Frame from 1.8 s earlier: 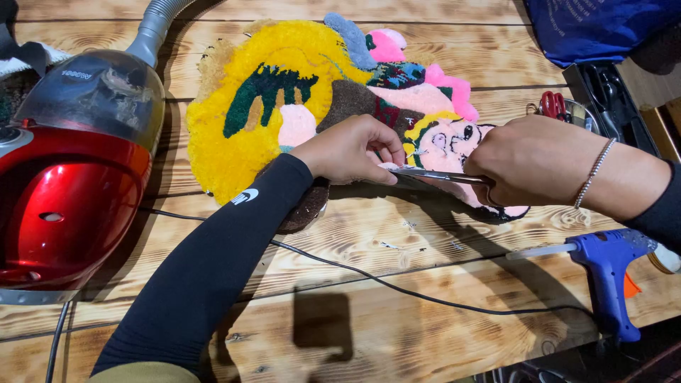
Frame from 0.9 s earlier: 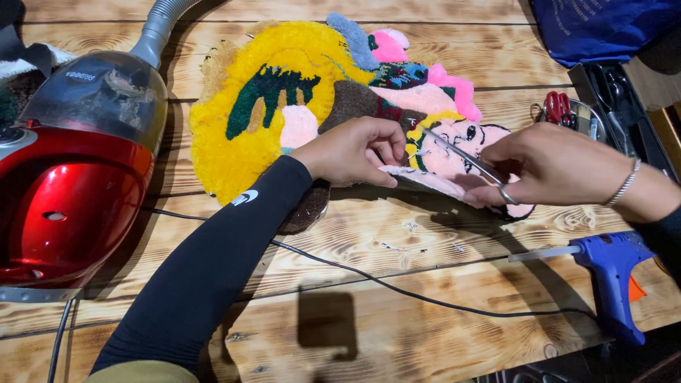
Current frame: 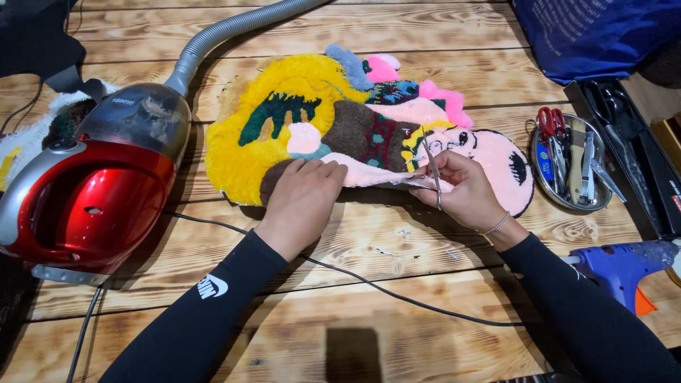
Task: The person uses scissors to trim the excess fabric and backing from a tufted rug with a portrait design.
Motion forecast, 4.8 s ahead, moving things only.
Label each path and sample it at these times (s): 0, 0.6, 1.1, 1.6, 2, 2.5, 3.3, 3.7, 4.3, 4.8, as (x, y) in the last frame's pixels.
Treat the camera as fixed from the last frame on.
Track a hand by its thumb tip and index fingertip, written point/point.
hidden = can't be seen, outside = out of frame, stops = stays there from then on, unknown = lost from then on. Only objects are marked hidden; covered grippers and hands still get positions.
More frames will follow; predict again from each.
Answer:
colorful tufted portrait rug with black backing: (353, 132) (349, 149) (367, 147) (341, 137) (344, 125) (350, 126) stops
silver metal scissors: (432, 164) (432, 174) (432, 171) (452, 134) (453, 135) (465, 183) (463, 191) (457, 186) (454, 185) (459, 188)
left hand: (328, 193)/(341, 172) (324, 231)/(339, 209) (337, 175)/(348, 160) (394, 183)/(398, 148) (404, 180)/(384, 159) (402, 175)/(373, 168) (390, 177)/(395, 157) (389, 178)/(405, 162) (391, 178)/(405, 166) (393, 178)/(405, 167)
right hand: (416, 192)/(429, 176) (416, 208)/(429, 190) (418, 208)/(431, 188) (430, 183)/(438, 162) (437, 171)/(450, 174) (489, 215)/(502, 205) (495, 218)/(487, 193) (495, 207)/(503, 197) (490, 208)/(511, 193) (501, 207)/(512, 198)

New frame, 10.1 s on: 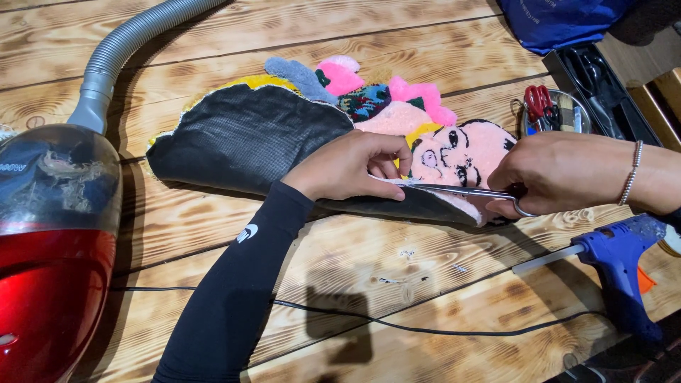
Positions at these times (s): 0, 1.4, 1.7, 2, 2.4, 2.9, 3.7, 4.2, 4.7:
right hand: (507, 210)/(501, 204) (502, 212)/(509, 196) (504, 208)/(508, 195) (511, 212)/(515, 198) (506, 213)/(518, 199) (515, 216)/(521, 200) (508, 210)/(514, 197) (505, 212)/(505, 197) (496, 222)/(508, 209)

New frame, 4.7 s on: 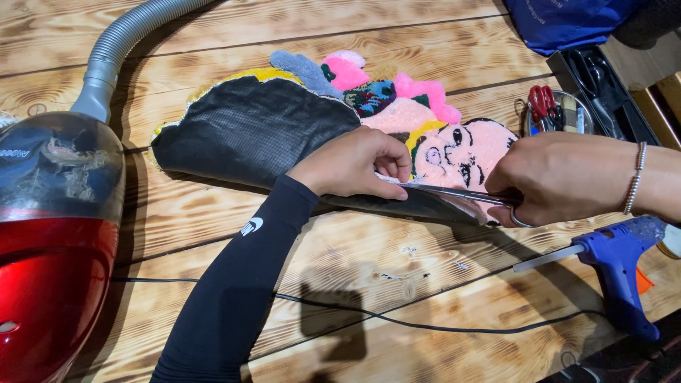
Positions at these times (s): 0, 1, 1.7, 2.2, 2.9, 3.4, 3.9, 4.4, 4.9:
right hand: (498, 221)/(510, 208) (504, 208)/(507, 195) (501, 214)/(503, 197) (500, 211)/(507, 196) (496, 214)/(505, 199) (504, 213)/(508, 197) (496, 218)/(502, 201) (500, 211)/(497, 195) (498, 206)/(491, 193)

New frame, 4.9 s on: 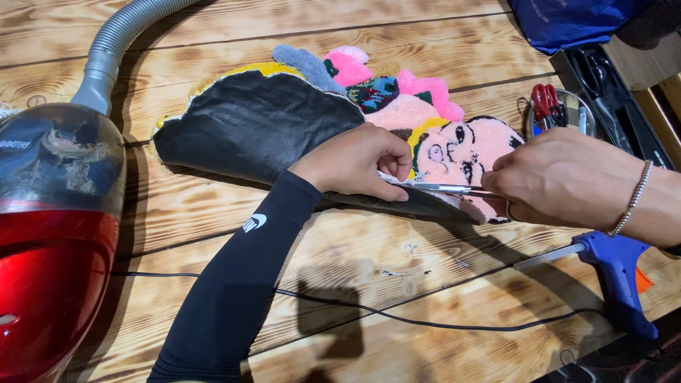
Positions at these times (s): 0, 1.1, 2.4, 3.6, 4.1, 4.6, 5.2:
right hand: (498, 205)/(492, 192) (492, 218)/(502, 201) (495, 219)/(501, 207) (485, 223)/(502, 208) (482, 223)/(493, 214) (478, 234)/(488, 223) (473, 237)/(504, 231)

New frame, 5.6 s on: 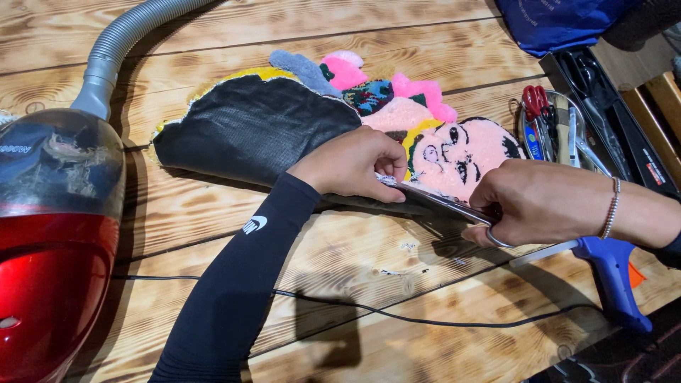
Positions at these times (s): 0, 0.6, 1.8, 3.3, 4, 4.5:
silver metal scissors: (452, 205) (452, 204) (450, 205) (449, 177) (443, 105) (499, 128)
left hand: (399, 202)/(390, 181) (400, 201)/(391, 181) (398, 200)/(390, 180) (399, 202)/(406, 148) (402, 202)/(408, 121) (400, 199)/(390, 175)
right hand: (465, 241)/(478, 226) (467, 237)/(482, 219) (464, 243)/(473, 227) (472, 222)/(501, 209) (419, 156)/(429, 152) (467, 172)/(473, 162)

